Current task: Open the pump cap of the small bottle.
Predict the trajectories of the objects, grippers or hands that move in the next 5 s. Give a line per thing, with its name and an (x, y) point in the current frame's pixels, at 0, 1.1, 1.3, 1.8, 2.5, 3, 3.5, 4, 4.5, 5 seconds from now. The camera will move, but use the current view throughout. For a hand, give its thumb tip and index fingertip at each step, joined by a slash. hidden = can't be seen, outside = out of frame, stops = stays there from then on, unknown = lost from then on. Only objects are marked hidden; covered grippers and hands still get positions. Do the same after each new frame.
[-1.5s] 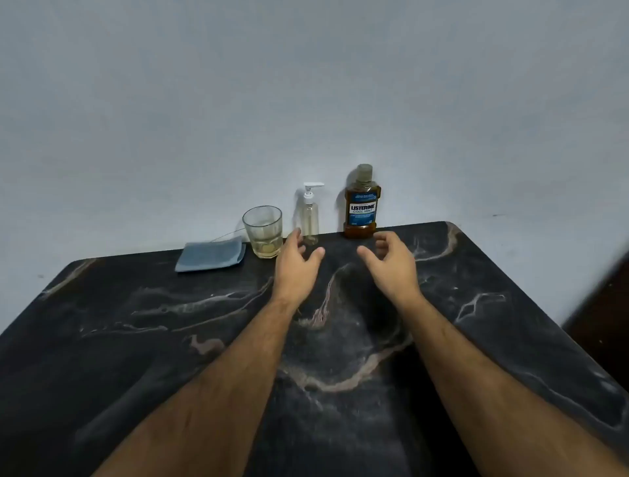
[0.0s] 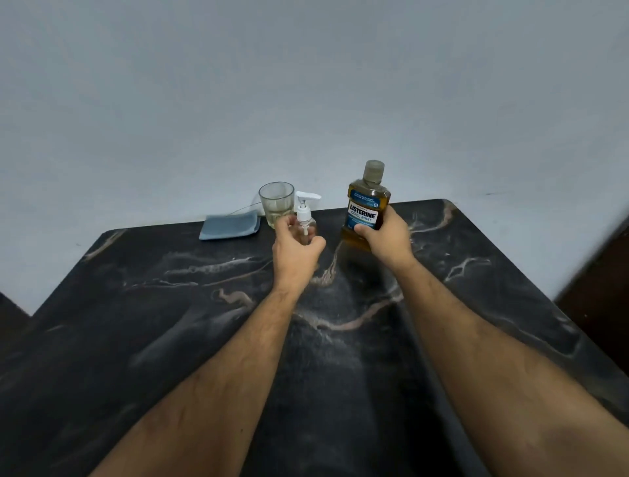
small clear bottle: (306, 236) (265, 372) (266, 373) (263, 384) (272, 373) (274, 372) (274, 381) (271, 382) (272, 382) (266, 383)
white pump cap with tube: (304, 208) (258, 327) (261, 328) (263, 329) (271, 325) (265, 341) (262, 342) (267, 337) (262, 342) (236, 315)
large Listerine bottle: (365, 211) (359, 324) (360, 328) (359, 338) stops
translucent screw cap: (374, 171) (364, 273) (365, 276) (365, 285) stops
left hand: (317, 239)/(299, 219) (280, 367)/(257, 335) (282, 368)/(260, 341) (266, 372)/(237, 322) (274, 334)/(288, 321) (279, 349)/(281, 339) (280, 349)/(282, 323) (277, 353)/(266, 317) (266, 355)/(271, 325) (252, 321)/(237, 301)
right hand: (356, 227)/(369, 211) (348, 349)/(369, 319) (351, 354)/(389, 317) (295, 392)/(298, 357) (262, 381)/(256, 354) (255, 381)/(267, 338) (257, 381)/(266, 342) (251, 381)/(266, 344) (252, 381)/(265, 349) (248, 381)/(263, 356)

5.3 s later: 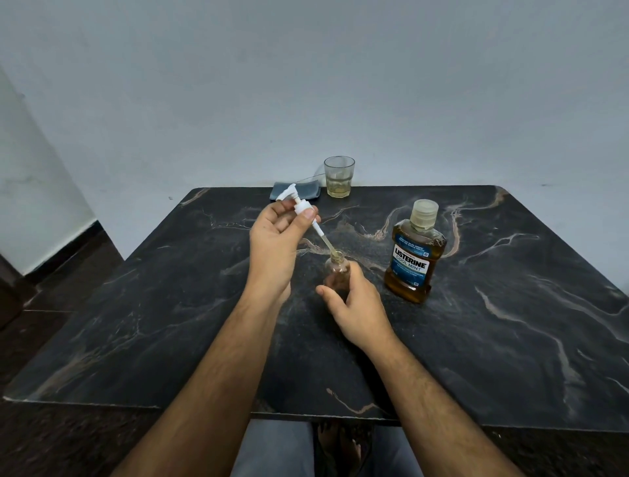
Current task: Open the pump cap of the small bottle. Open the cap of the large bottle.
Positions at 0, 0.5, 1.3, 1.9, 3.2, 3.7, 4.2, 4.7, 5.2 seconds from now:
white pump cap with tube: (302, 206) (268, 194) (272, 268) (279, 274) (285, 278) stops
large Listerine bottle: (414, 261) (414, 261) (414, 261) (414, 261) (414, 261) (428, 270) (432, 276) stops
translucent screw cap: (424, 213) (424, 213) (424, 213) (424, 213) (424, 213) (439, 222) (444, 226) stops
left hand: (312, 212)/(300, 202) (276, 198)/(270, 194) (281, 270)/(270, 271) (292, 276)/(276, 265) (399, 255)/(400, 243) (430, 226)/(407, 196) (452, 232)/(452, 211) (471, 228)/(441, 211) (468, 225)/(446, 210)
right hand: (317, 286)/(329, 269) (318, 286)/(329, 273) (318, 287)/(329, 271) (318, 287)/(329, 268) (411, 272)/(446, 253) (413, 279)/(422, 256) (410, 274)/(419, 255) stops

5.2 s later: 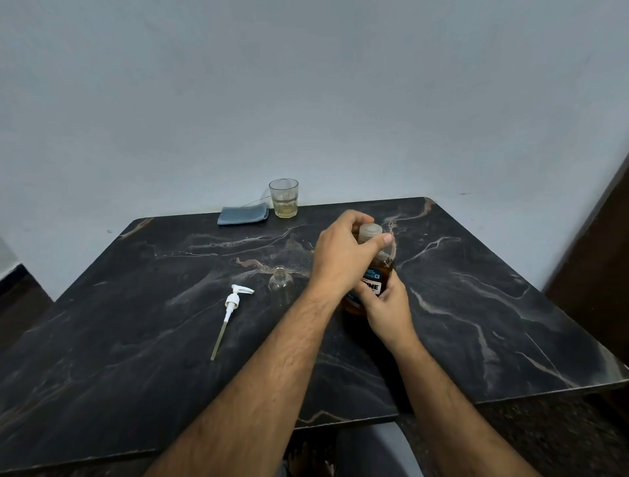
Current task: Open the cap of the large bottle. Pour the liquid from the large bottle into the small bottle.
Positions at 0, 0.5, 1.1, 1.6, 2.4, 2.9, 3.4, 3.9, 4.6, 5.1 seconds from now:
small clear bottle: (282, 295) (282, 295) (282, 295) (282, 295) (282, 295) (282, 295) (282, 295) (282, 295) (282, 295) (295, 285)
large Listerine bottle: (369, 281) (366, 283) (366, 284) (367, 283) (365, 281) (391, 274) (388, 274) (387, 274) (378, 278) (371, 279)
translucent screw cap: (370, 234) (368, 236) (368, 235) (368, 232) (330, 205) (344, 254) (342, 271) (344, 273) (338, 275) (338, 275)
left hand: (389, 233)/(372, 222) (378, 240)/(375, 226) (384, 244)/(367, 213) (376, 237)/(366, 218) (344, 209)/(329, 190) (341, 252)/(346, 242) (339, 268)/(339, 251) (351, 279)/(343, 252) (294, 303)/(261, 279) (310, 297)/(294, 270)
right hand: (350, 280)/(359, 262) (349, 281)/(359, 264) (349, 282)/(358, 261) (349, 281)/(357, 264) (347, 282)/(359, 265) (370, 272)/(386, 265) (370, 273)/(387, 265) (370, 273)/(386, 266) (360, 277)/(377, 264) (351, 280)/(373, 258)

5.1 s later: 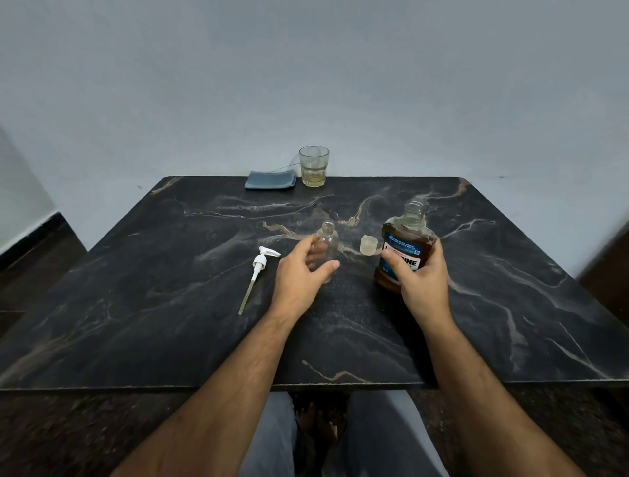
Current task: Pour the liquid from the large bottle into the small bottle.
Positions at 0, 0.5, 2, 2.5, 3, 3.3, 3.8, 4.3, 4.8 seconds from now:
large Listerine bottle: (405, 251) (389, 250) (395, 251) (398, 251) (400, 250) stops
left hand: (337, 264)/(323, 237) (334, 266)/(318, 225) (325, 262)/(322, 227) stops
right hand: (383, 250)/(408, 230) (373, 257)/(387, 229) (381, 263)/(388, 238) (383, 261)/(389, 235) stops

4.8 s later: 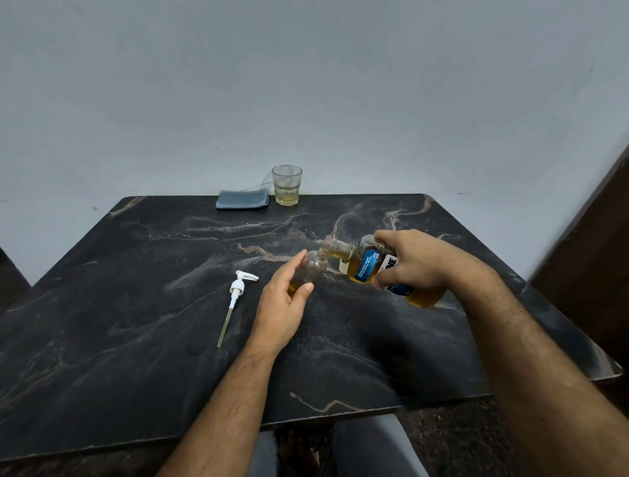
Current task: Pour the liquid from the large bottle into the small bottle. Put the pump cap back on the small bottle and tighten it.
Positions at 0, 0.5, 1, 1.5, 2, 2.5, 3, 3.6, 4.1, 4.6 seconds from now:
large Listerine bottle: (382, 267) (382, 267) (382, 267) (382, 266) (382, 265) (380, 267) (374, 261) (435, 269) (430, 274) (429, 273)
right hand: (369, 278)/(370, 253) (369, 279)/(371, 253) (369, 278)/(371, 253) (369, 278)/(370, 252) (370, 278)/(369, 252) (364, 278)/(367, 254) (358, 269)/(365, 238) (415, 260)/(443, 243) (406, 269)/(434, 249) (416, 264)/(478, 250)

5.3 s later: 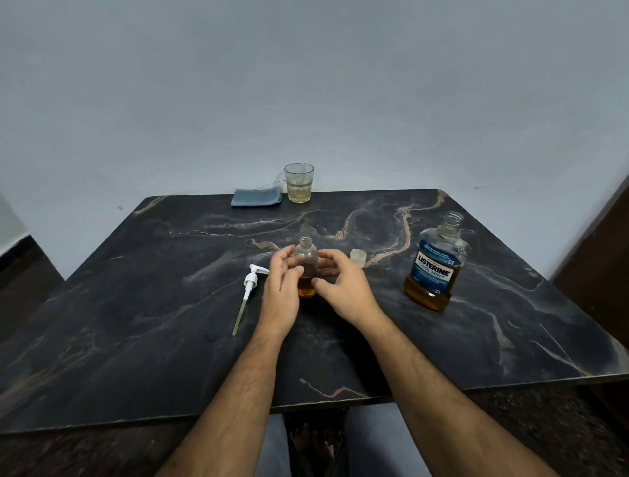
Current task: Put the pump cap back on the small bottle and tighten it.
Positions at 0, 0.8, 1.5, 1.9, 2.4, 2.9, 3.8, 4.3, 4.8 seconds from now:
white pump cap with tube: (251, 280) (252, 280) (276, 178) (294, 146) (309, 219) (308, 236) stops
left hand: (298, 268)/(300, 248) (255, 261)/(242, 275) (281, 178)/(276, 178) (297, 146)/(299, 149) (314, 221)/(313, 216) (310, 237)/(314, 228) (308, 243)/(303, 239) (321, 241)/(316, 236) (318, 244)/(321, 239)
right hand: (314, 283)/(318, 253) (295, 276)/(307, 256) (297, 276)/(304, 255) (297, 277)/(307, 253) (298, 277)/(306, 254) (299, 277)/(306, 256) (298, 277)/(305, 259) (298, 276)/(307, 254) (302, 279)/(305, 265)

